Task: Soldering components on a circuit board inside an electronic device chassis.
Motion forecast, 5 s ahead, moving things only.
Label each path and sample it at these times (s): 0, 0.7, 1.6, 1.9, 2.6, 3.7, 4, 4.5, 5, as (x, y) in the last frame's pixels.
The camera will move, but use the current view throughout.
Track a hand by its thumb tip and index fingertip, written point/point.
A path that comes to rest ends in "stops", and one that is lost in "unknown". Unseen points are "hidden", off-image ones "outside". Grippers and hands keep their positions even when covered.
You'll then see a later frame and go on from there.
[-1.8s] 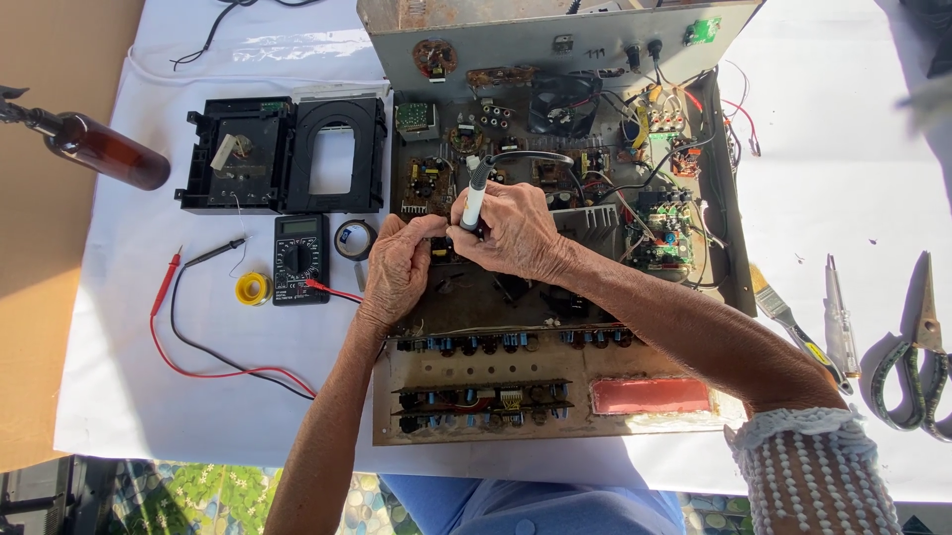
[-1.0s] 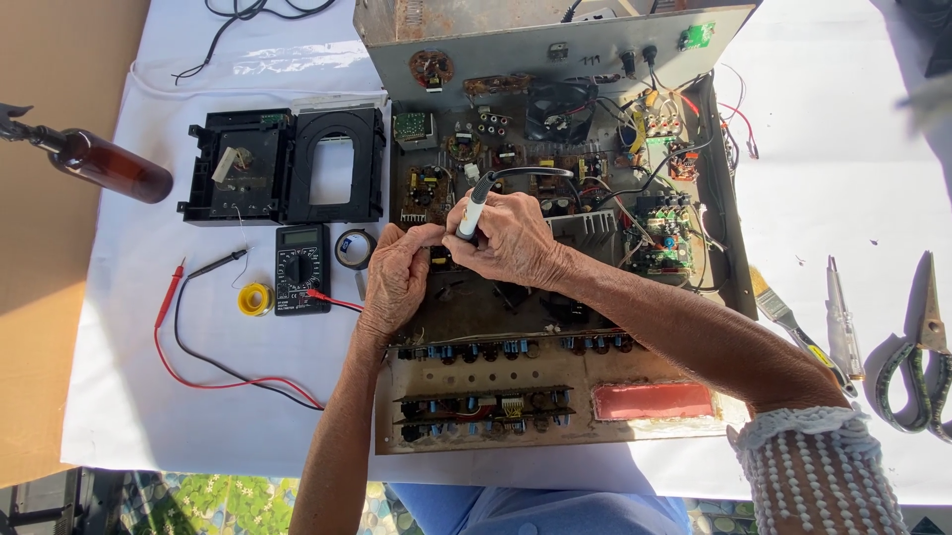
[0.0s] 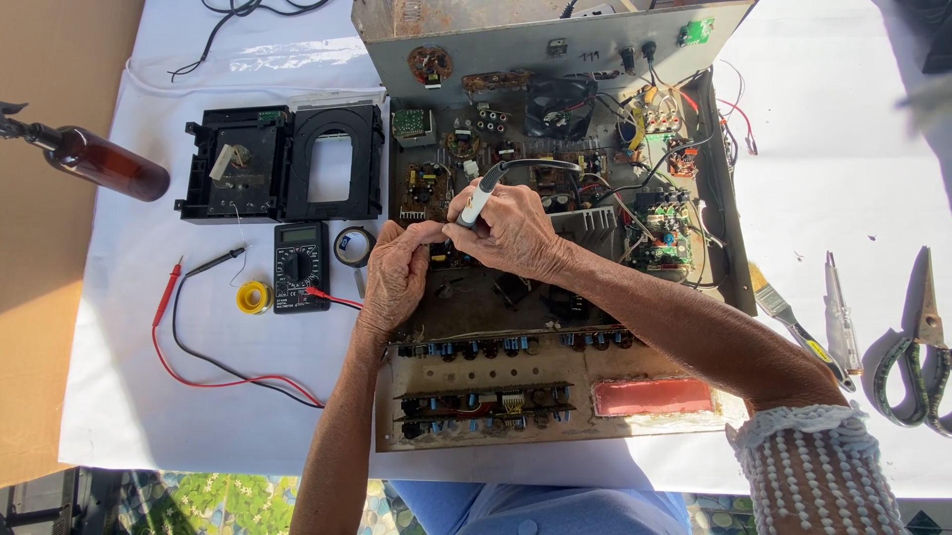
white and black soldering iron: (474, 205) (472, 211) (473, 221) (467, 226) stops
left hand: (423, 244)/(446, 228) (423, 245)/(444, 228) (417, 245)/(439, 224) (415, 245)/(438, 221) (397, 228)/(417, 204) (418, 252)/(417, 250) stops
right hand: (441, 219)/(472, 228) (445, 223)/(464, 229) (437, 231)/(456, 229) (438, 239)/(448, 234) (428, 242)/(448, 232) stops

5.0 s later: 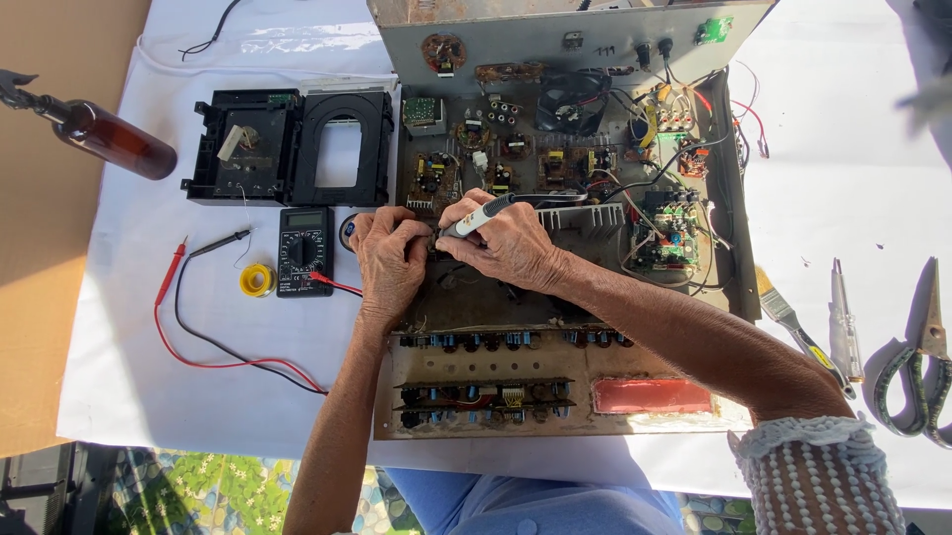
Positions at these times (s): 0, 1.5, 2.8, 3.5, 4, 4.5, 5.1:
white and black soldering iron: (472, 221) (484, 215) (492, 204) stops
left hand: (424, 241)/(427, 239) (452, 253)/(432, 242) (453, 250)/(447, 231) (452, 250)/(445, 232) (460, 257)/(452, 228) stops
right hand: (437, 237)/(447, 223) (457, 242)/(487, 240) (463, 221)/(492, 225) (468, 221)/(482, 225) (471, 224)/(481, 226) (474, 222)/(490, 230) (467, 206)/(491, 222)

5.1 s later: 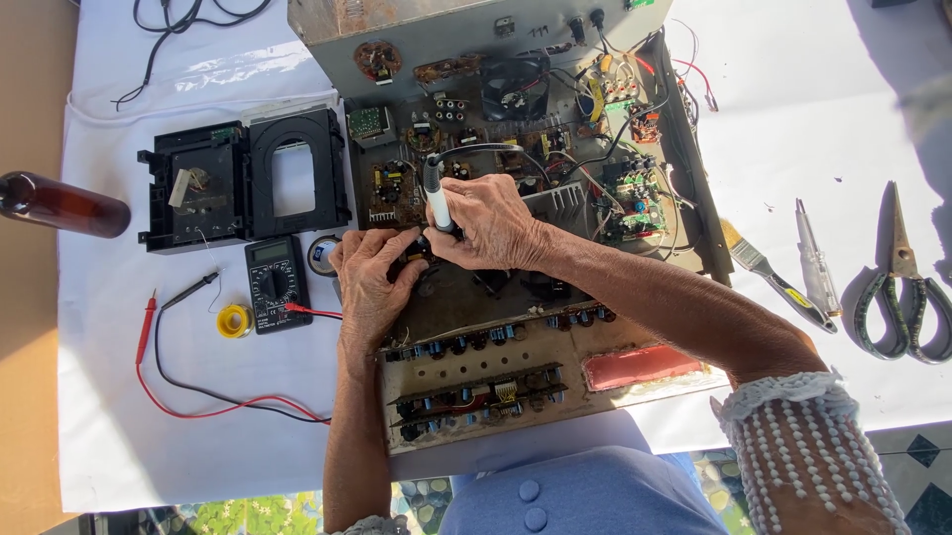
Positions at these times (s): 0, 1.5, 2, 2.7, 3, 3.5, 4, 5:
left hand: (427, 262)/(418, 232) (428, 261)/(418, 233) (428, 261)/(420, 233) (419, 265)/(412, 234) (431, 258)/(429, 230) (440, 257)/(431, 241) stops

